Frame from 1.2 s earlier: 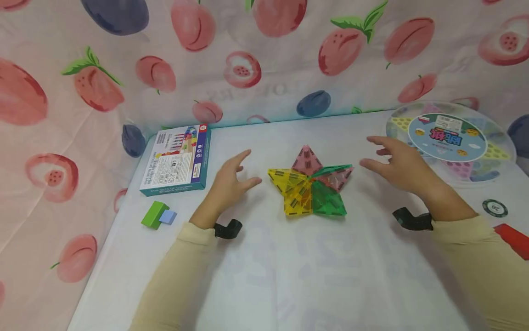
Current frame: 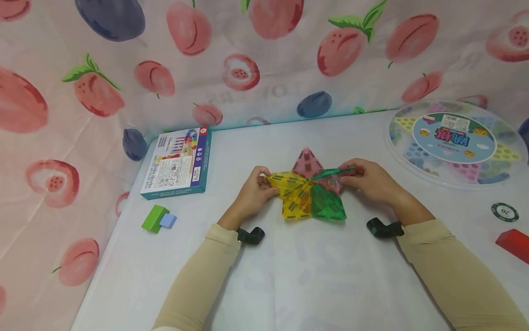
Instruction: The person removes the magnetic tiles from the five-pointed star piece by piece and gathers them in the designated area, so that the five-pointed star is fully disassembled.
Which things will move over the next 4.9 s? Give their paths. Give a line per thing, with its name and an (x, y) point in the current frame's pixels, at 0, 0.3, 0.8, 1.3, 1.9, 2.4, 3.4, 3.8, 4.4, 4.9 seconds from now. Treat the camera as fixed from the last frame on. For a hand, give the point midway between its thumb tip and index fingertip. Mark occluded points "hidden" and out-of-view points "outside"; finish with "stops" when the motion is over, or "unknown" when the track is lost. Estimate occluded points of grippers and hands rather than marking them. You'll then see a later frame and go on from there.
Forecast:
yellow triangular magnetic tile: (284, 183) (283, 184) (246, 188) (236, 178) (231, 173) (226, 170) stops
yellow triangular magnetic tile: hidden hidden (287, 181) (298, 178) (299, 177) (299, 177) (301, 177) (301, 176) (301, 176) (292, 172)
yellow triangular magnetic tile: (296, 202) (296, 202) (297, 202) (309, 198) stops
pink triangular magnetic tile: (306, 164) (306, 164) (307, 163) (317, 160) stops
green triangular magnetic tile: (327, 204) (327, 204) (329, 203) (342, 200) stops
green triangular magnetic tile: (331, 173) (331, 173) (333, 173) (343, 169) stops
pink triangular magnetic tile: (333, 184) (333, 184) (335, 183) (346, 180) stops
left hand: (276, 184) (275, 185) (239, 177) (235, 167) (241, 177) (234, 175) (304, 179) (301, 177) (298, 178) (286, 172)
right hand: (340, 175) (340, 175) (341, 174) (352, 171) stops

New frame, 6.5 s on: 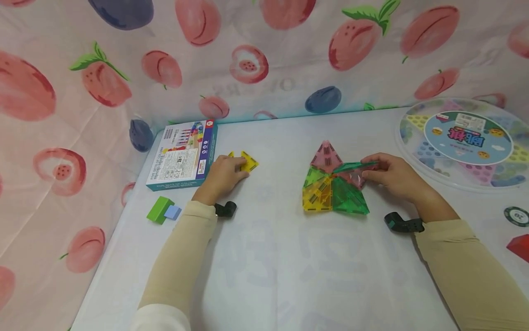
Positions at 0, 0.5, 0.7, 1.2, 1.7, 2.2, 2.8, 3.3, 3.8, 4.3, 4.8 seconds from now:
yellow triangular magnetic tile: (316, 196) (316, 196) (316, 196) (316, 196) (316, 196) (316, 196) (317, 197) (299, 198) (227, 199) (218, 197) (211, 199)
left hand: (250, 168) (244, 166) (242, 165) (243, 162) (246, 161) (293, 180) (312, 189) (296, 194) (227, 199) (227, 196) (313, 197)

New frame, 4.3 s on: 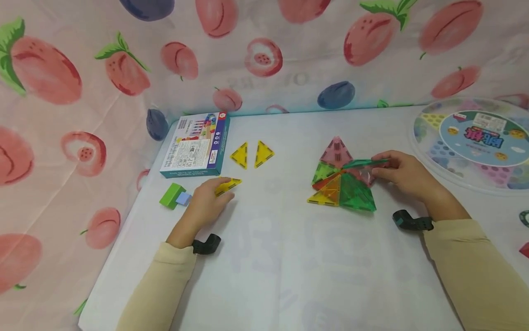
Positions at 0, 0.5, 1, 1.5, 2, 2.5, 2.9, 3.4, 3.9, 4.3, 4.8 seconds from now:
yellow triangular magnetic tile: (328, 194) (329, 194) (326, 197) (283, 200) (260, 199) (259, 192) (255, 191) (247, 194) (244, 197) stops
pink triangular magnetic tile: (335, 153) (335, 153) (335, 153) (335, 153) (335, 153) (335, 153) (335, 153) (335, 153) (349, 153) stops
green triangular magnetic tile: (356, 195) (356, 195) (356, 195) (356, 195) (356, 195) (356, 195) (356, 195) (356, 195) (369, 196) stops
green triangular magnetic tile: (362, 164) (362, 164) (361, 164) (361, 164) (361, 164) (361, 164) (361, 164) (361, 164) (376, 165) stops
pink triangular magnetic tile: (364, 175) (364, 175) (364, 175) (364, 175) (364, 175) (364, 175) (364, 175) (364, 175) (379, 178) stops
red triangular magnetic tile: (326, 181) (326, 181) (326, 181) (326, 181) (326, 181) (326, 181) (326, 181) (326, 181) (341, 189) stops
lime green triangular magnetic tile: (324, 171) (324, 171) (324, 171) (324, 171) (324, 171) (324, 171) (324, 171) (324, 171) (337, 173) stops
left hand: (236, 187) (320, 192) (324, 201) (279, 201) (253, 194) (268, 194) (263, 193) (259, 196) (301, 178) (342, 152) (355, 148)
right hand: (372, 165) (372, 165) (372, 165) (372, 165) (371, 166) (371, 166) (371, 165) (372, 165) (388, 164) stops

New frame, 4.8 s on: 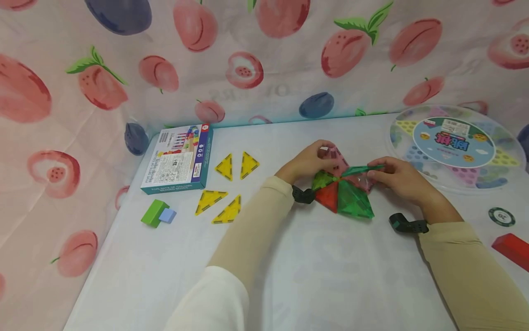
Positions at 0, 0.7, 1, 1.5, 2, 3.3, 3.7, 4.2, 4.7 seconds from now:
pink triangular magnetic tile: (331, 159) (326, 160) (329, 160) (323, 161) (314, 155) (288, 152) (290, 148) (280, 147) (274, 148)
left hand: (337, 155) (327, 157) (331, 158) (323, 155) (314, 147) (295, 153) (296, 150) (290, 148) (337, 158)

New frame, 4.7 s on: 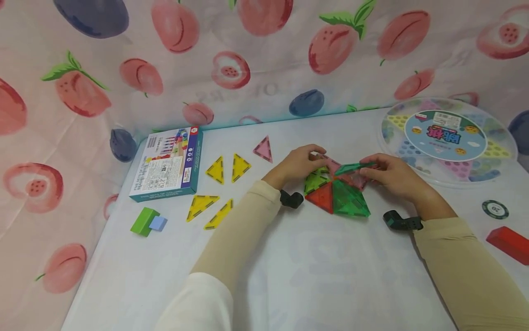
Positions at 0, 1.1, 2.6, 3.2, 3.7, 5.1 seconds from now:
pink triangular magnetic tile: (331, 165) (330, 165) (287, 145) stops
green triangular magnetic tile: (350, 200) (350, 200) (350, 200) (350, 200) (338, 200) (326, 201)
green triangular magnetic tile: (350, 167) (349, 169) (349, 168) (349, 169) (347, 173) (370, 205)
pink triangular magnetic tile: (355, 180) (355, 180) (355, 180) (353, 180) (355, 186) (355, 209)
red triangular magnetic tile: (322, 197) (322, 197) (322, 197) (322, 197) (315, 193) (321, 182)
lime green triangular magnetic tile: (314, 182) (314, 182) (314, 182) (314, 182) (314, 182) (333, 174)
lime green triangular magnetic tile: (321, 171) (321, 171) (321, 171) (321, 171) (321, 171) (332, 163)
left hand: (328, 157) (332, 159) (290, 151) (294, 166) (308, 195) (316, 205)
right hand: (361, 167) (360, 168) (360, 167) (358, 169) (362, 172) (347, 187)

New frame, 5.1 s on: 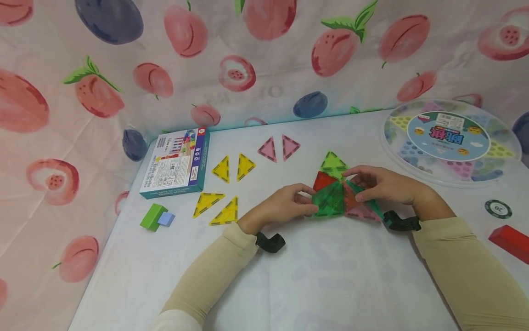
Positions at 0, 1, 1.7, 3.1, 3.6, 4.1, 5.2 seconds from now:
green triangular magnetic tile: (328, 200) (323, 189) (311, 181) (270, 176) stops
red triangular magnetic tile: (323, 181) (325, 170) (329, 171) (325, 176) stops
lime green triangular magnetic tile: (332, 161) (344, 156) (339, 155) stops
left hand: (318, 202) (316, 192) (305, 189) (280, 181) (324, 196) (326, 199) (325, 204)

